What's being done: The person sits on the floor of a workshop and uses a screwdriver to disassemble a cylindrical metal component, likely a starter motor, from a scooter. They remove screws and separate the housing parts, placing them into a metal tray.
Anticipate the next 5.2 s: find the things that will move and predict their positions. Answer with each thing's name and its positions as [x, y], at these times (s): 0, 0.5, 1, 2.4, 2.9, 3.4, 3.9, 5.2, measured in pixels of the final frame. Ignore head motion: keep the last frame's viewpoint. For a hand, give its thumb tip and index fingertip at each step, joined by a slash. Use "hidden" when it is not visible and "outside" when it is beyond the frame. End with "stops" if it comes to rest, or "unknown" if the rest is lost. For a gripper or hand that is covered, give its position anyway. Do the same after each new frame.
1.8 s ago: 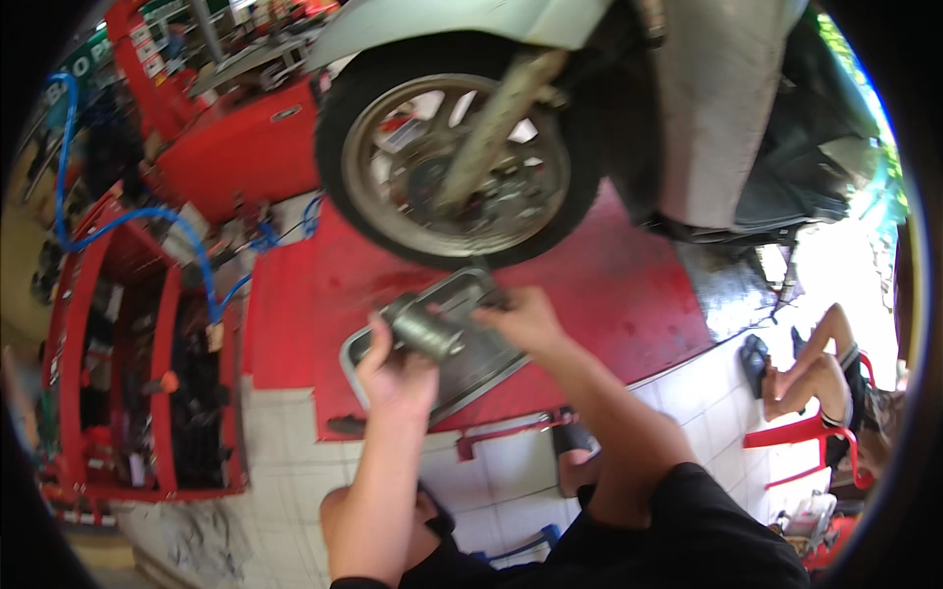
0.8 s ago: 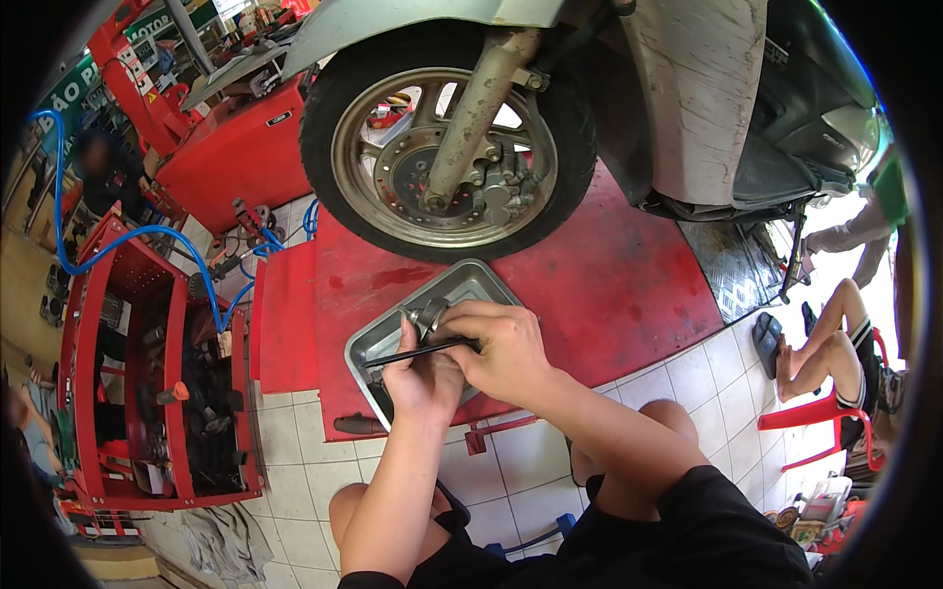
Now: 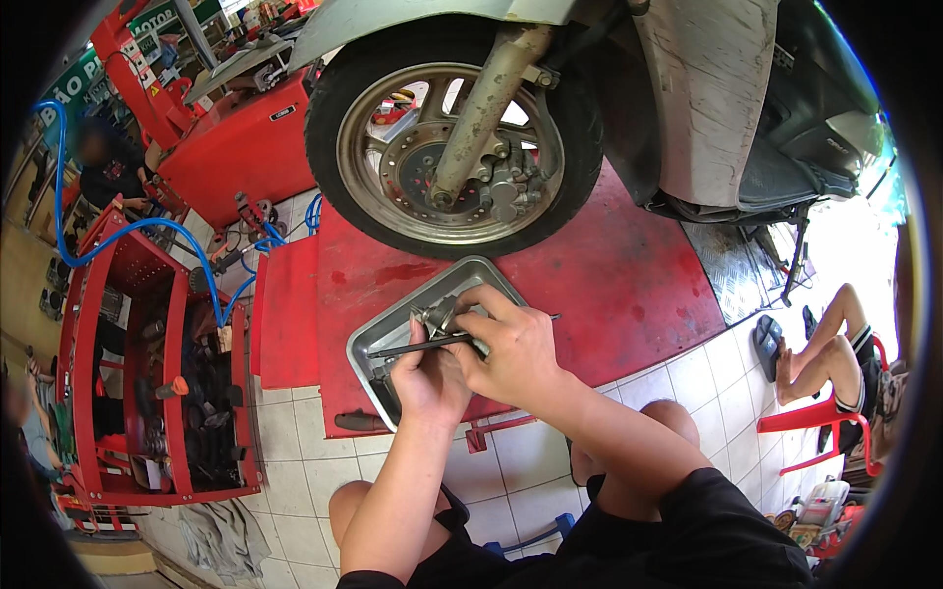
cylindrical metal starter motor: [439, 322] [442, 322] [440, 324] [416, 325] [418, 325] [414, 325] [413, 326] [406, 325]
long black screwdriver: [460, 339] [462, 340] [464, 341] [483, 326] [482, 323] [483, 319] [479, 320] [478, 326]
left hand: [408, 321]/[437, 305] [411, 322]/[439, 307] [410, 323]/[437, 306] [361, 313]/[384, 299] [365, 314]/[383, 302] [364, 315]/[383, 302] [361, 316]/[380, 302] [352, 316]/[371, 305]
right hand: [455, 346]/[460, 328] [459, 346]/[465, 330] [461, 347]/[463, 326] [489, 333]/[492, 321] [489, 336]/[488, 314] stops

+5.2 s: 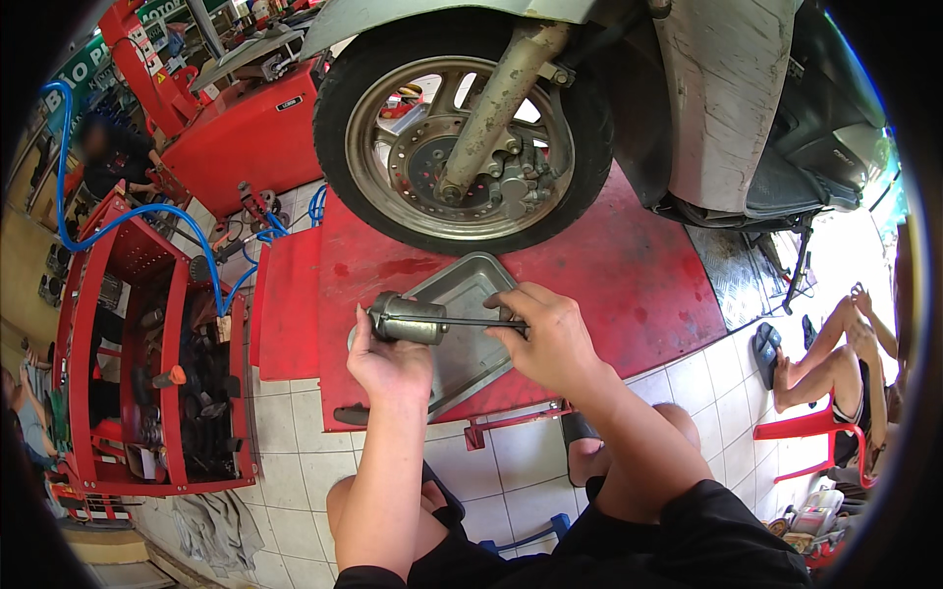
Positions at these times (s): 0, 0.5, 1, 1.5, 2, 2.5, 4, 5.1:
long black screwdriver: [483, 322] [482, 322] [482, 321] [482, 319] [481, 318] [481, 323] [477, 334] [484, 350]
right hand: [495, 327]/[495, 305] [493, 327]/[496, 308] [498, 329]/[496, 309] [496, 327]/[499, 310] [497, 328]/[497, 311] [496, 326]/[498, 312] [485, 343]/[492, 338] [484, 368]/[493, 347]

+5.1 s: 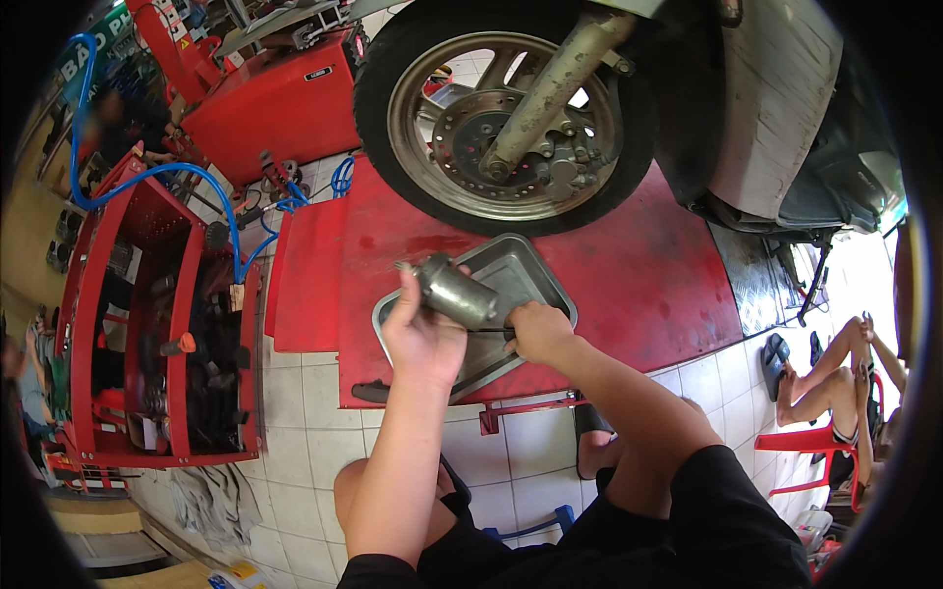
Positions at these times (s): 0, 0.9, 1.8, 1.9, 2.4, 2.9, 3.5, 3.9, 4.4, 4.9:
cylindrical metal starter motor: [455, 293] [491, 332] [509, 331] [510, 328] [494, 305] [498, 320] [370, 298] [354, 303] stops
long black screwdriver: [508, 333] [518, 299] [522, 293] [524, 290] [531, 267] [558, 244] [486, 348] [453, 372] [475, 335] [461, 353]
left hand: [394, 270]/[433, 256] [423, 282]/[504, 275] [526, 321]/[522, 290] [523, 312]/[527, 285] [514, 309]/[503, 279] [451, 273]/[504, 278] [308, 272]/[354, 257] [291, 283]/[335, 267] stops
right hand: [508, 351]/[518, 331] [512, 330]/[514, 325] [529, 318]/[528, 305] [535, 315]/[532, 302] [534, 292]/[540, 282] [536, 278]/[538, 273] [485, 363]/[496, 350] [448, 390]/[462, 371] [466, 362]/[483, 340] [465, 366]/[461, 349]

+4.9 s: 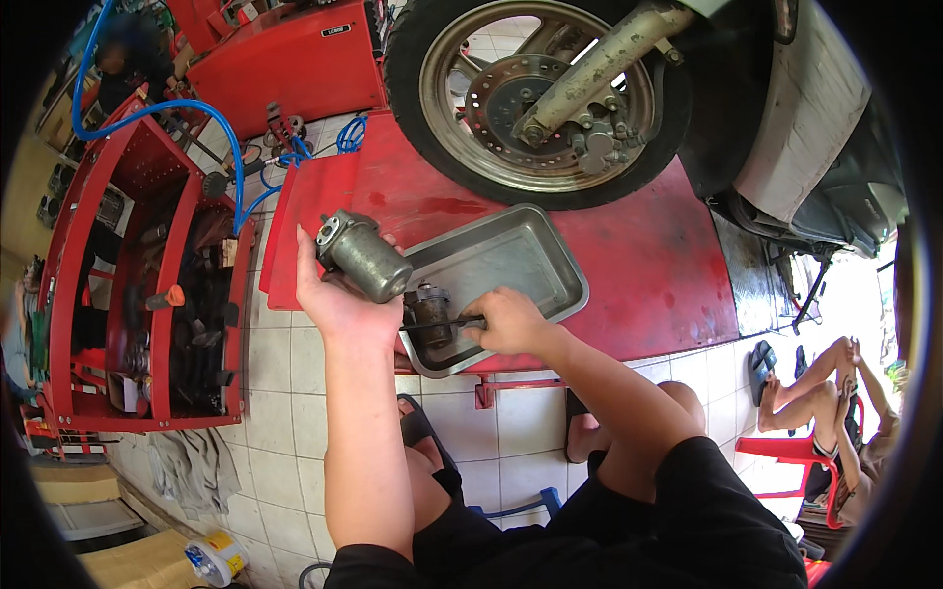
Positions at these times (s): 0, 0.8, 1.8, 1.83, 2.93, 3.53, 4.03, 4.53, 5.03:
cylindrical metal starter motor: [364, 258] [390, 256] [507, 291] [506, 292] [509, 300] [510, 302] [496, 295] stops
long black screwdriver: [467, 321] [494, 304] [540, 274] [538, 275] [527, 285] [523, 294] [582, 181] [596, 197] [633, 222]
left hand: [299, 230]/[350, 215] [331, 220]/[381, 213] [485, 247]/[507, 244] [484, 247]/[506, 244] [474, 245]/[509, 251] [483, 249]/[516, 251] [454, 240]/[500, 254] [452, 238]/[495, 253] [469, 241]/[500, 260]
right hand: [471, 335]/[467, 317] [493, 311]/[500, 303] [540, 284]/[545, 263] [540, 285]/[543, 265] [531, 288]/[538, 265] [535, 292]/[537, 267] [585, 220]/[578, 198] [601, 213]/[598, 205] [617, 227]/[613, 215]

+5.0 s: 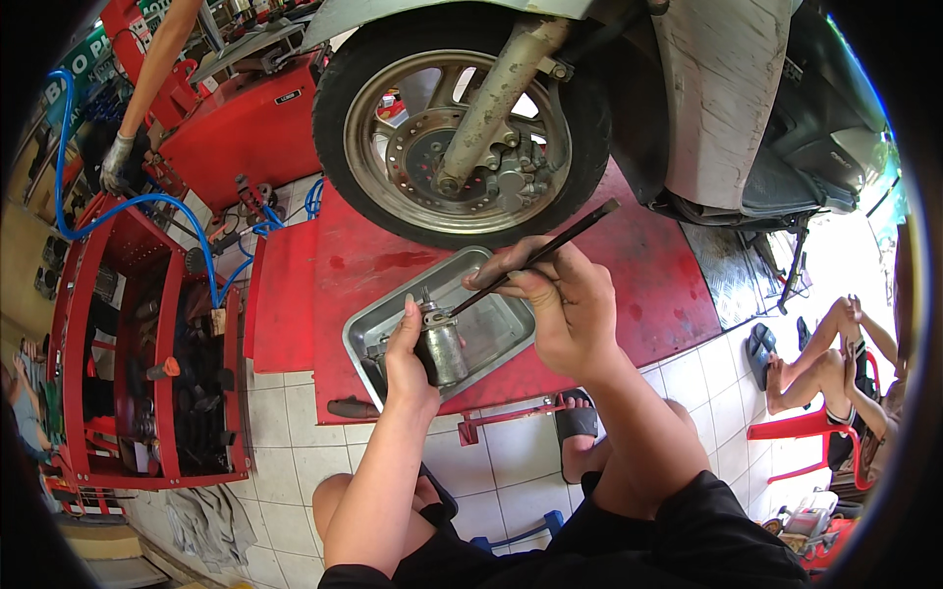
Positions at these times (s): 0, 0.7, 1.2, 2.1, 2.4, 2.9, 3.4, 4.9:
cylindrical metal starter motor: [441, 348] [444, 351] [447, 353] [451, 354] [455, 355] [457, 356] [404, 335] [452, 350]
long black screwdriver: [530, 261] [517, 283] [520, 268] [506, 282] [504, 288] [512, 287] [511, 314] [438, 310]
left hand: [404, 299]/[438, 311] [408, 301]/[444, 314] [415, 304]/[448, 313] [421, 306]/[453, 314] [425, 307]/[458, 318] [426, 304]/[457, 317] [358, 292]/[397, 302] [420, 304]/[447, 304]
right hand: [516, 269]/[508, 259] [500, 291]/[499, 273] [488, 294]/[487, 252] [481, 306]/[470, 289] [488, 316]/[483, 298] [488, 318]/[486, 302] [517, 328]/[518, 316] [452, 327]/[454, 307]

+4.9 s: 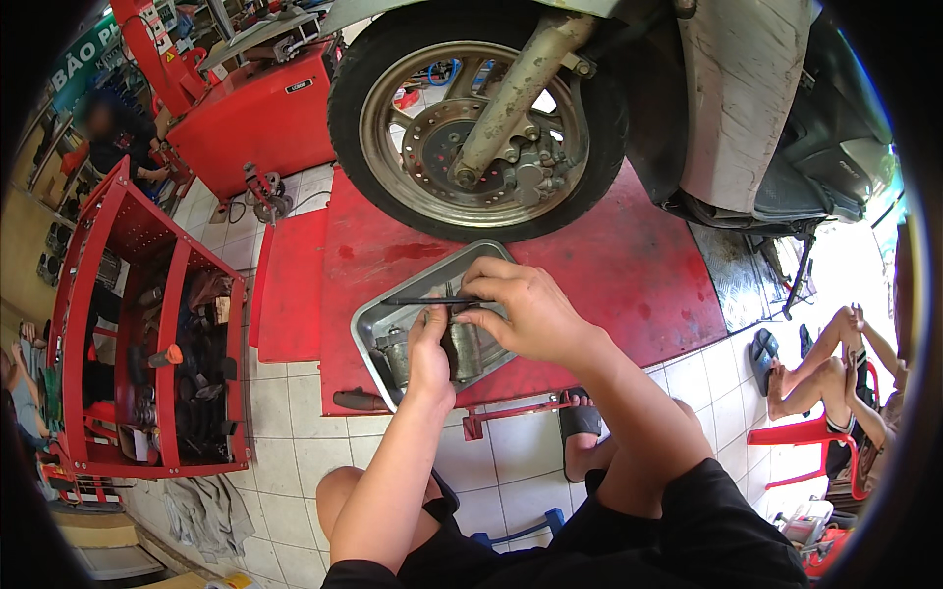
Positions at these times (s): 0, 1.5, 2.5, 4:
long black screwdriver: [451, 302] [477, 237] [509, 267] [528, 263]
left hand: [431, 296]/[458, 297] [423, 297]/[465, 304] [441, 293]/[465, 305] [453, 297]/[473, 304]
right hand: [465, 320]/[467, 299] [489, 266]/[491, 249] [503, 281]/[495, 269] [511, 280]/[500, 237]

